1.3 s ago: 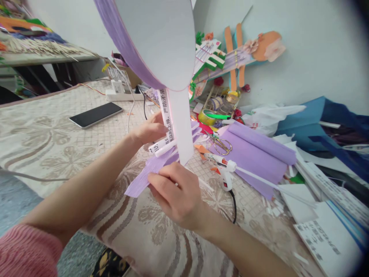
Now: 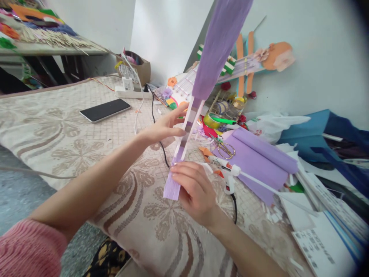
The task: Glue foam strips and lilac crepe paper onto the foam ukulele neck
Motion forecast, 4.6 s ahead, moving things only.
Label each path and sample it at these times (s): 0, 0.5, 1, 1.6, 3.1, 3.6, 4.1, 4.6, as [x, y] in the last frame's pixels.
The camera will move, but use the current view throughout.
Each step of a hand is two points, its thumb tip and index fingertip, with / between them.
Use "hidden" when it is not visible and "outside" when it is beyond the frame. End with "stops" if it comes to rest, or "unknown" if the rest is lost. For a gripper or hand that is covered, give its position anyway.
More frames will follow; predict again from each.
white foam ukulele with lilac crepe paper: [203, 86] [216, 87] [211, 84] [211, 88] [209, 92] [204, 90] [207, 95] [206, 96]
white hot glue gun: [228, 171] [228, 171] [228, 171] [228, 171] [228, 171] [227, 169] [236, 175] [220, 168]
left hand: [187, 136]/[196, 109] [191, 137]/[194, 110] [188, 142]/[199, 140] [184, 171]/[201, 140] [180, 167]/[198, 140] [174, 165]/[192, 137] [174, 169]/[194, 139] [173, 168]/[194, 139]
right hand: [178, 182]/[169, 180] [179, 179]/[168, 177] [178, 176]/[170, 176] [178, 175]/[171, 177] [236, 210]/[230, 208] [219, 177]/[218, 173] [220, 182]/[221, 189] [209, 176]/[208, 181]

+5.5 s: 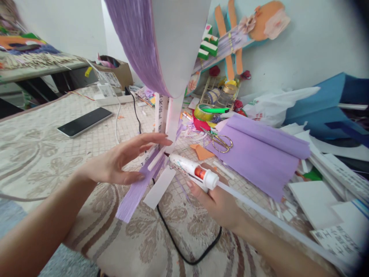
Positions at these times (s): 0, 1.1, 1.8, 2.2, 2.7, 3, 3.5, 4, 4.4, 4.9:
white foam ukulele with lilac crepe paper: [167, 86] [171, 86] [173, 85] [173, 84] [176, 85] [174, 85] [176, 80] [174, 81] [171, 83] [172, 85]
white hot glue gun: [195, 173] [224, 169] stops
short white foam strip: [160, 187] [160, 187] [160, 187] [168, 183] [172, 190] [176, 191] [190, 184] [167, 207] [171, 198] [174, 188]
left hand: [146, 181]/[165, 140] [149, 183]/[168, 142] [153, 185]/[171, 141] [153, 186]/[171, 142] [155, 187]/[172, 142] [154, 187]/[172, 141] [153, 174]/[172, 140] [150, 169]/[172, 141] [149, 169]/[170, 140] [148, 167]/[169, 140]
right hand: [190, 180]/[193, 185] [218, 179]/[219, 176] [202, 206]/[192, 201] [153, 212]/[158, 196] [167, 215]/[164, 194] [179, 207]/[172, 188] [201, 195]/[192, 188] [178, 216]/[165, 191] [176, 206]/[171, 184] [176, 197]/[174, 177]

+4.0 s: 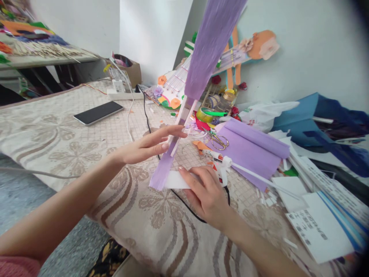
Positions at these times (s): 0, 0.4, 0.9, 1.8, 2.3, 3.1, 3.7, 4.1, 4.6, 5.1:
white foam ukulele with lilac crepe paper: [197, 86] [193, 87] [194, 88] [191, 90] [186, 92] [185, 96] [186, 99] stops
short white foam strip: [180, 180] [183, 174] [184, 168] [185, 157] stops
left hand: [171, 149]/[187, 130] [169, 149]/[186, 130] [169, 147]/[185, 129] [171, 126]/[166, 109] [180, 129]/[185, 105] [180, 132]/[183, 107] [178, 135]/[181, 109] [178, 136]/[182, 110] [170, 146]/[182, 117] [168, 148]/[180, 116]
right hand: [187, 189]/[178, 169] [185, 182]/[183, 164] [185, 176]/[184, 160] [186, 163]/[185, 153] [184, 162]/[183, 153] [184, 162]/[181, 152] [183, 161]/[181, 154] [183, 161]/[180, 153] [183, 162]/[180, 152] [184, 161]/[179, 156]

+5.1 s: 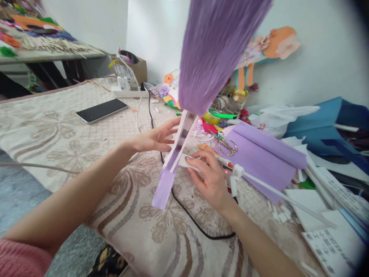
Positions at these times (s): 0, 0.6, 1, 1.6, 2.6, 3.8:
white foam ukulele with lilac crepe paper: [197, 99] [199, 101] [198, 101] [197, 100] [219, 96] hidden
short white foam strip: [190, 162] [189, 164] [188, 166] [186, 164] [192, 165] [197, 165]
right hand: [190, 168]/[185, 162] [189, 170]/[184, 159] [188, 171]/[182, 158] [187, 171]/[179, 159] [190, 169]/[185, 160] [191, 169]/[193, 159]

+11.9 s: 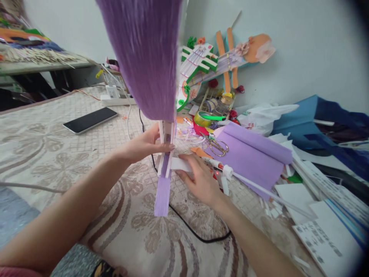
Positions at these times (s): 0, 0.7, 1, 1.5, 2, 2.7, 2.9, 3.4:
white foam ukulele with lilac crepe paper: hidden [156, 100] [155, 103] [157, 105] [172, 103] [168, 107] [174, 105] [173, 106]
short white foam strip: [182, 165] [180, 170] stops
right hand: [177, 170]/[177, 159] [174, 176]/[174, 166] [174, 177]/[173, 169] stops

